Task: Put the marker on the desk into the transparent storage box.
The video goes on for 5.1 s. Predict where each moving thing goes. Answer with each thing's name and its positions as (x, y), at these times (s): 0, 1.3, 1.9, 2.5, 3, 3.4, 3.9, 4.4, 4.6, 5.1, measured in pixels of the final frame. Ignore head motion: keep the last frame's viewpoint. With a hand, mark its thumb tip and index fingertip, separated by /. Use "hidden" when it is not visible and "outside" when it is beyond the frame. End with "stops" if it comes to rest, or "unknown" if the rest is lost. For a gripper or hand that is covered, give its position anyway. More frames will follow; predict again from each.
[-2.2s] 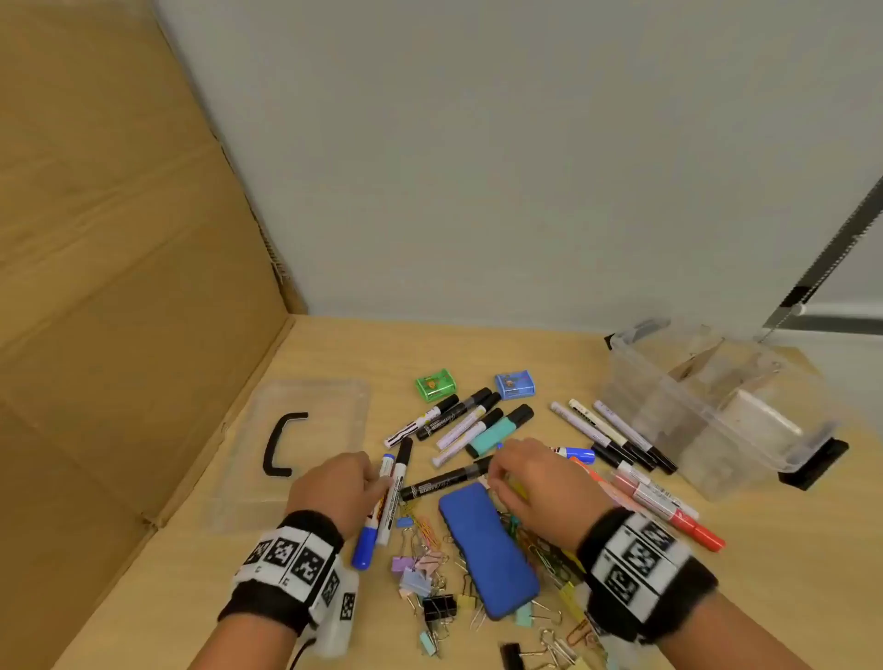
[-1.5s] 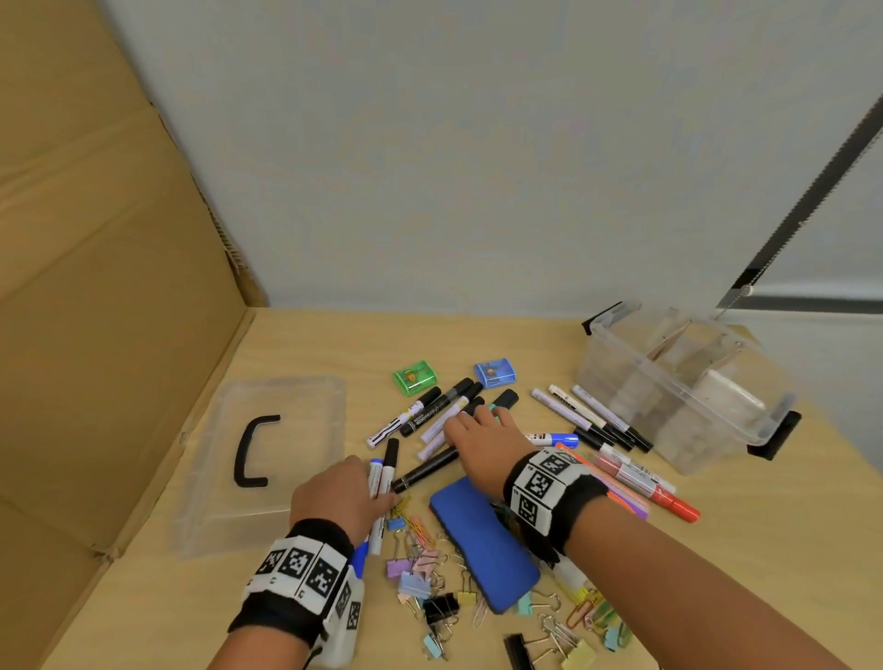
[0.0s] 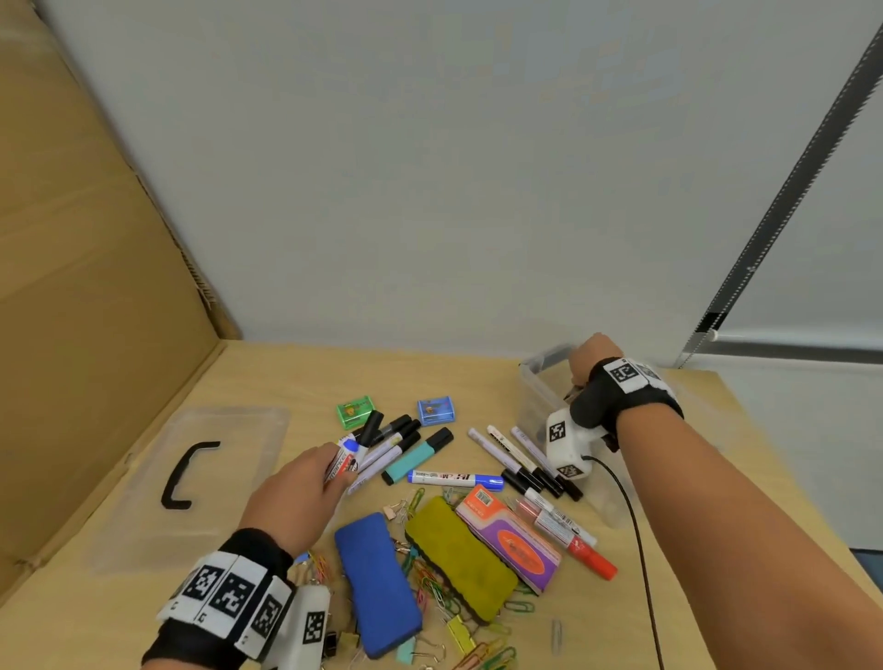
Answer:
white marker with blue cap: (341, 460) (361, 472) (455, 386) (574, 390) (562, 399) stops
white marker with black cap: (364, 434) (568, 359) hidden hidden hidden hidden hidden hidden hidden hidden
white printed marker with black cap: (335, 449) (335, 449) (335, 449) (335, 449) (335, 449) (335, 449) (353, 441) (341, 451) (333, 445) (332, 437)
black marker: (389, 430) (389, 430) (389, 430) (389, 430) (389, 430) (389, 430) (389, 430) (363, 441) (355, 434) (358, 425)
teal highlighter: (417, 456) (417, 456) (417, 456) (417, 456) (417, 456) (417, 456) (397, 468) (435, 414) (454, 386) hidden
left hand: (353, 464)/(344, 468) (373, 458)/(378, 425) (446, 390)/(442, 384) (558, 376)/(559, 381) (473, 440)/(486, 422) (323, 458)/(330, 445) (351, 454)/(342, 434) (342, 466)/(334, 462) (333, 457)/(328, 464) (330, 445)/(327, 453)
right hand: (565, 375)/(574, 357) (592, 332)/(595, 337) (646, 412)/(670, 391) (642, 415)/(670, 390) (645, 423)/(662, 398) (512, 427)/(502, 417) (413, 468)/(397, 441) (402, 449)/(384, 429) (456, 387)/(448, 382) (558, 365)/(560, 361)

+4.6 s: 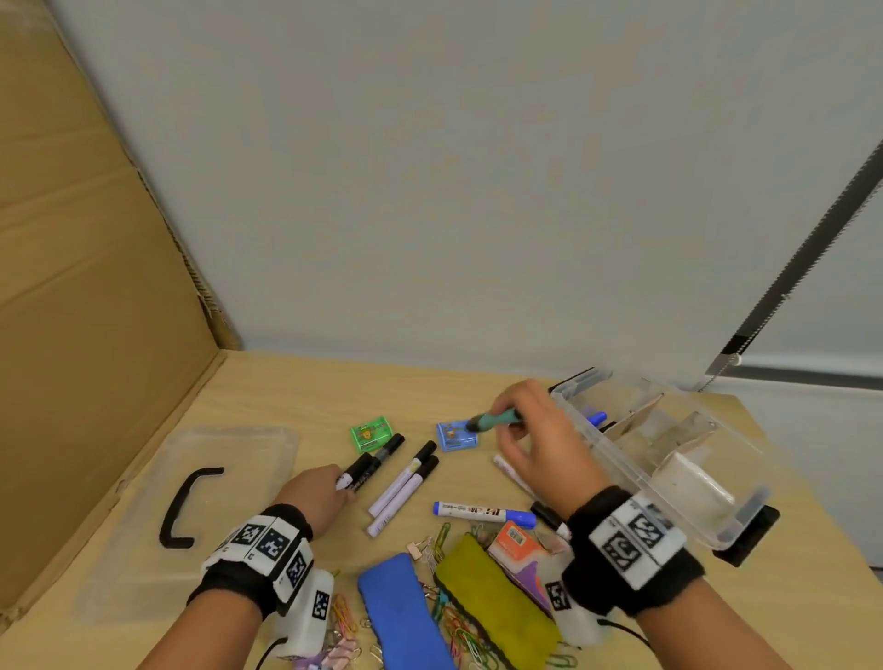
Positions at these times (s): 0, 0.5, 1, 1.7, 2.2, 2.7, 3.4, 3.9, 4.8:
white printed marker with black cap: (350, 474) (352, 467) (442, 460) (419, 461) (447, 465) (625, 407) (628, 424) hidden hidden
black marker: (375, 463) (381, 454) (477, 443) (596, 393) (602, 415) hidden hidden hidden hidden
lilac marker with black cap: (402, 479) (402, 479) (402, 479) (402, 479) (402, 479) (402, 479) (402, 479) (415, 467) (398, 480)
lilac marker with black cap: (403, 496) (403, 496) (403, 496) (403, 496) (403, 496) (403, 496) (403, 496) (420, 479) (404, 489)
teal highlighter: (497, 420) hidden hidden (584, 442) stops
white marker with blue cap: (484, 514) (484, 514) (484, 514) (484, 514) (484, 514) (484, 514) (484, 514) (484, 514) (484, 428)
left hand: (350, 487)/(344, 494) (349, 475)/(346, 484) (449, 466)/(450, 480) (414, 466)/(442, 455) (439, 479)/(451, 440) (597, 413)/(613, 398) (584, 438)/(606, 397) (414, 491)/(400, 467) (391, 502)/(377, 508)
right hand: (499, 421)/(490, 416) (594, 392)/(592, 386) (525, 443)/(510, 412) (609, 398)/(593, 390) (688, 448)/(689, 422) (707, 465)/(728, 441) (705, 467)/(717, 438) (620, 460)/(613, 435) (483, 426)/(473, 415)

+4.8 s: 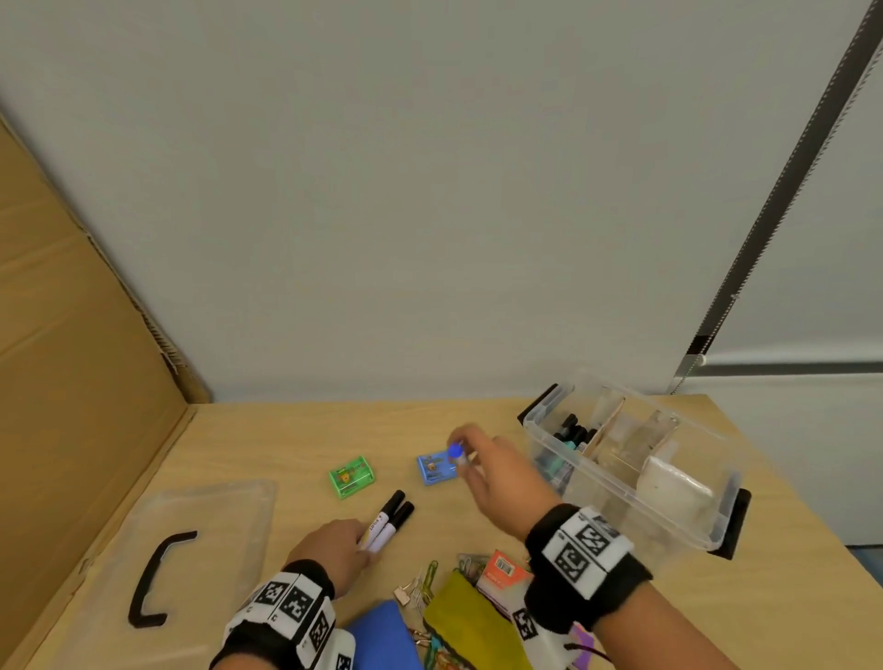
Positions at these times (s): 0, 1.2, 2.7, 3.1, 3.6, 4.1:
lilac marker with black cap: (379, 522) (465, 455) hidden hidden hidden hidden
lilac marker with black cap: (386, 532) (478, 461) hidden hidden hidden hidden
white marker with blue cap: (461, 459) (603, 446) stops
red marker: (586, 597) (586, 597) (586, 597) (587, 603) (587, 569) (596, 470)
left hand: (374, 546)/(360, 555) (463, 469)/(460, 471) (486, 516)/(508, 492) (484, 518)/(490, 497) (520, 515)/(513, 507) (527, 537)/(516, 532)
right hand: (457, 458)/(447, 448) (674, 465)/(715, 448) (671, 471)/(696, 447) (575, 544)/(565, 535) (589, 584)/(602, 572) (620, 494)/(604, 474)

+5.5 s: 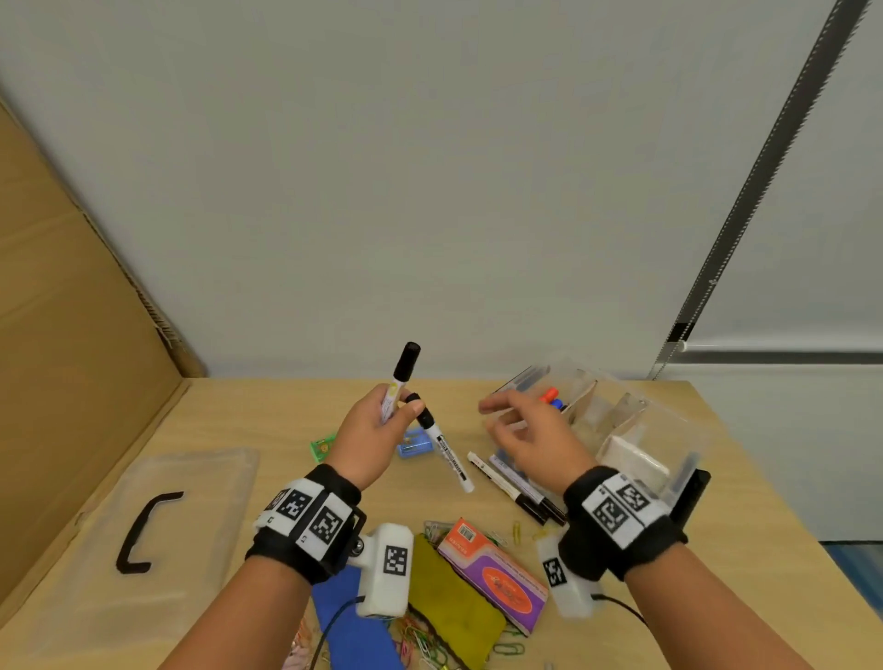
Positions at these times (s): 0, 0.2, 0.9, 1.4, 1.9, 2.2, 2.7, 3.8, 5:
lilac marker with black cap: (396, 385) (430, 384) (427, 427) (550, 391) hidden hidden hidden hidden hidden
cream marker with black cap: (505, 486) (505, 486) (505, 486) (505, 486) (505, 486) (505, 486) (500, 495) (404, 455) (552, 393)
lilac marker with black cap: (527, 489) (527, 489) (527, 489) (527, 489) (527, 489) (527, 489) (522, 478) (561, 360) hidden
white printed marker with black cap: (441, 443) (461, 460) (564, 410) hidden hidden hidden hidden hidden hidden
left hand: (418, 400)/(413, 405) (452, 401)/(449, 405) (417, 449)/(433, 433) (519, 421)/(530, 379) (537, 394)/(542, 388) (459, 450)/(481, 438) (469, 478)/(487, 473) (375, 475)/(381, 470) (528, 408)/(529, 400)
right hand: (487, 418)/(477, 402) (451, 450)/(448, 423) (569, 380)/(568, 396) (635, 456)/(669, 436) (640, 457)/(668, 434) (639, 457)/(662, 432) (542, 517)/(529, 490) (570, 342)/(572, 341) (626, 448)/(673, 428)

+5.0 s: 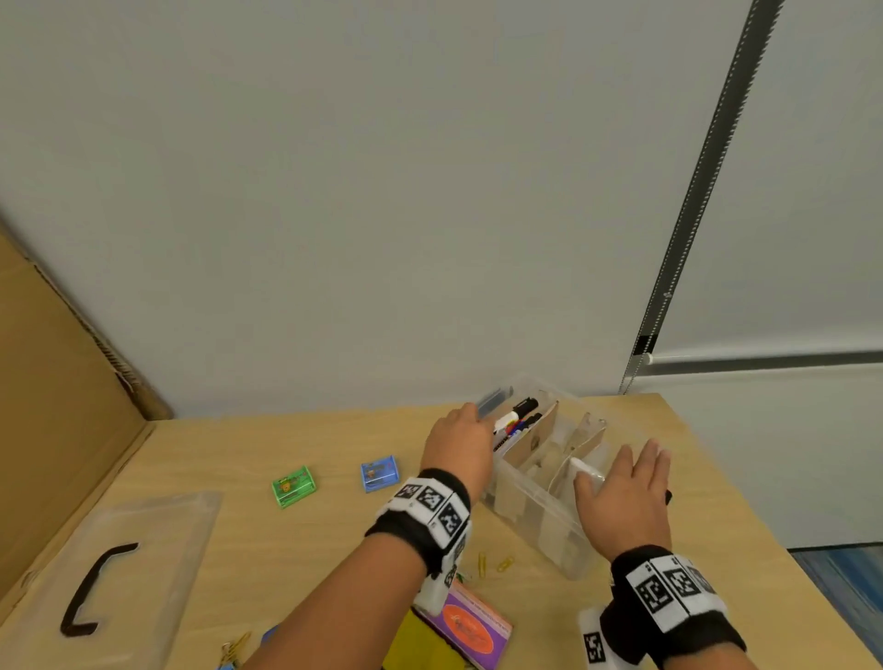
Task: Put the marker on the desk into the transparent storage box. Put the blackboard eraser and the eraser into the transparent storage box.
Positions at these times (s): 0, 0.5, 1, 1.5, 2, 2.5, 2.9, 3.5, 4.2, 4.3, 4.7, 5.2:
yellow blackboard eraser: (421, 646) (421, 646) (421, 646) (411, 654) (410, 647) (390, 596) (319, 525) (312, 505) (333, 495) (330, 495) (339, 501) (339, 509)
orange and purple eraser: (469, 626) (469, 626) (469, 626) (469, 626) (440, 605) (447, 568) (434, 516) (422, 571) (352, 571) (364, 583) (366, 588) (373, 554)
left hand: (484, 435)/(486, 426) (487, 431)/(494, 446) (411, 495)/(429, 486) outside/(418, 600) (361, 639)/(398, 597) (363, 631)/(391, 560) (308, 557)/(322, 509) (299, 509)/(321, 509) (316, 497)/(339, 508) (314, 499)/(334, 508) (321, 504)/(350, 511) (317, 510)/(348, 514)
right hand: (584, 470)/(631, 446) (584, 469)/(626, 443) (589, 475)/(616, 444) (459, 586)/(457, 550) (447, 667)/(461, 573) (459, 554)/(468, 559) (469, 492)/(462, 507) (416, 504)/(423, 494) (297, 618)/(334, 513) (310, 623)/(344, 530) (337, 575)/(329, 534) (340, 545)/(344, 514)

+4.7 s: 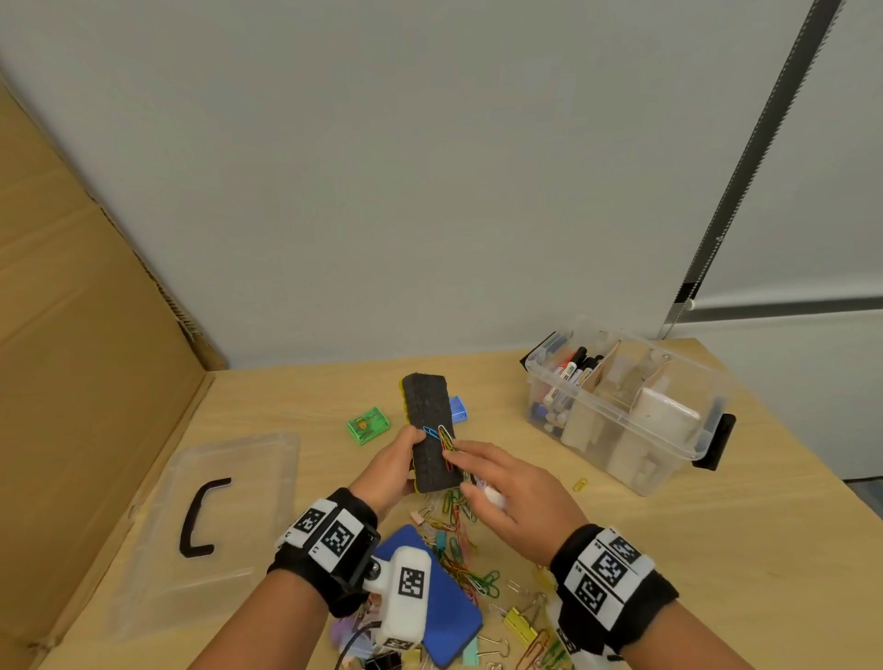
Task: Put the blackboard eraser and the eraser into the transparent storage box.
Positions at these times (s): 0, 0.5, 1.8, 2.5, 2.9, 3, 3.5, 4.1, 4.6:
blue blackboard eraser: (439, 598) (439, 598) (439, 598) (436, 603) (444, 583) (439, 546) (397, 443) (415, 428) (414, 432)
yellow blackboard eraser: (430, 431) (432, 438) (429, 442) (525, 467) (528, 473) (530, 489) (516, 498) (496, 454) (480, 473)
orange and purple eraser: (491, 495) (486, 469) (502, 489) (549, 468) (551, 474) (550, 480) (525, 470) (511, 455) (495, 483)
left hand: (419, 431)/(445, 438) (418, 436)/(444, 441) (421, 447)/(443, 449) (434, 594)/(453, 531) (422, 593)/(451, 542) (427, 572)/(443, 523) (386, 440)/(414, 451) (396, 420)/(432, 427) (395, 423)/(434, 433)
right hand: (465, 484)/(443, 453) (456, 461)/(449, 437) (469, 493)/(472, 449) (504, 429)/(519, 395) (503, 441)/(511, 400) (500, 452)/(501, 421) (482, 479)/(476, 444) (473, 451)/(463, 423) (467, 490)/(462, 469)

